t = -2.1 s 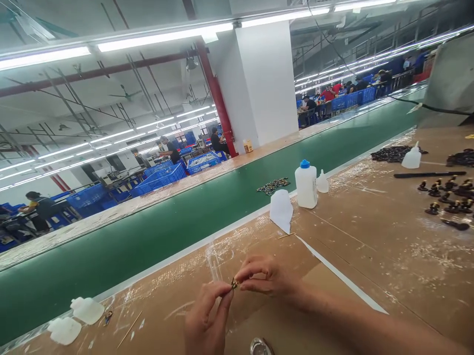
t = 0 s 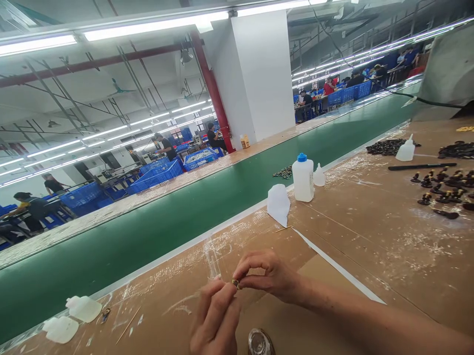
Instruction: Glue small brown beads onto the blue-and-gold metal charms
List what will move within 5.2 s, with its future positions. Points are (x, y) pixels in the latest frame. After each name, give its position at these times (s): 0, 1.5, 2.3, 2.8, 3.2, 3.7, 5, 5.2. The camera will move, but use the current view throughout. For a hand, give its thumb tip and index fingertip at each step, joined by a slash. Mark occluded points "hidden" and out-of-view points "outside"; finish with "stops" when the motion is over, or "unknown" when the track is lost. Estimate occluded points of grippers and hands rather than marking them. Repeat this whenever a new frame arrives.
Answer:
blue-and-gold metal charm: (236, 283) (233, 279) (248, 251) stops
left hand: (232, 305)/(245, 304) (228, 288)/(223, 281) (169, 335)/(168, 332) outside outside outside outside outside
right hand: (237, 285)/(235, 283) (237, 276)/(237, 276) (253, 241)/(252, 238) (252, 245)/(253, 244) stops

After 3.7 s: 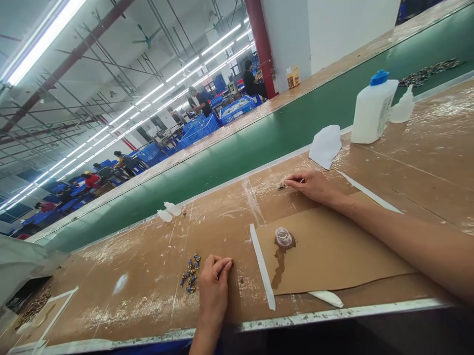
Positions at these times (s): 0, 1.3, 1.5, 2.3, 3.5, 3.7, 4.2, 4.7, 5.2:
blue-and-gold metal charm: hidden hidden hidden hidden (197, 280) (221, 270) (278, 229) (284, 227) (286, 228)
left hand: (230, 261)/(234, 263) (230, 274)/(237, 263) (229, 275)/(235, 263) (216, 282)/(217, 271) (195, 282)/(192, 277) (220, 271)/(214, 267) (277, 230)/(274, 231) (284, 227)/(280, 230) (287, 228)/(283, 231)

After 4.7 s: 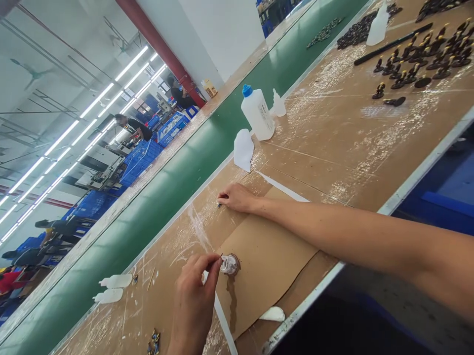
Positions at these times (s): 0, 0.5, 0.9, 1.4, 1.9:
blue-and-gold metal charm: (221, 258) (223, 259) (184, 302) (194, 329) (195, 326)
left hand: (219, 261)/(221, 263) (222, 261)/(223, 263) (183, 305)/(180, 306) (191, 329)/(189, 332) (193, 327)/(189, 331)

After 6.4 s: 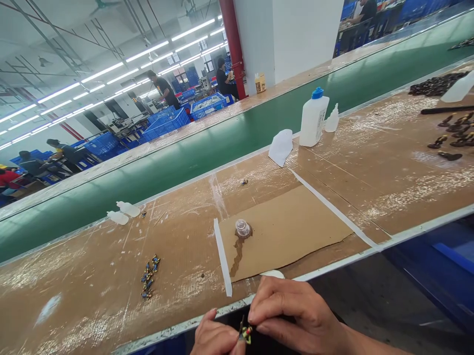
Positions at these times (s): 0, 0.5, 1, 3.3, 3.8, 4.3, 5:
blue-and-gold metal charm: (245, 332) (249, 330) (212, 247) (241, 174) stops
right hand: (259, 327)/(249, 325) (260, 326)/(251, 327) (274, 230)/(263, 222) (267, 177)/(267, 179) (268, 182)/(261, 178) (267, 179)/(266, 179) (269, 181)/(266, 182)

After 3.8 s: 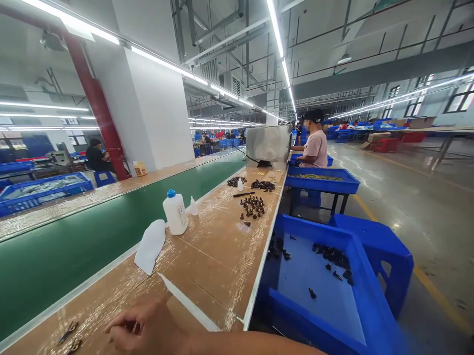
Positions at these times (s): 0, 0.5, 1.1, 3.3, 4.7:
right hand: (113, 337)/(101, 333) (103, 340)/(108, 334) (110, 339)/(111, 336) (105, 337)/(106, 335) (106, 332)/(108, 331)

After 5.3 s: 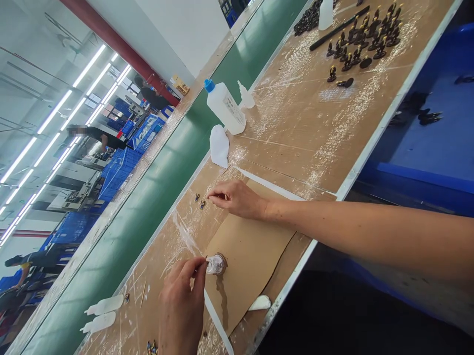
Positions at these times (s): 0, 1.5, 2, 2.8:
blue-and-gold metal charm: (207, 260) (202, 338) stops
left hand: (206, 262)/(207, 263) (199, 340)/(195, 346) (201, 336)/(197, 345) (204, 335)/(200, 340)

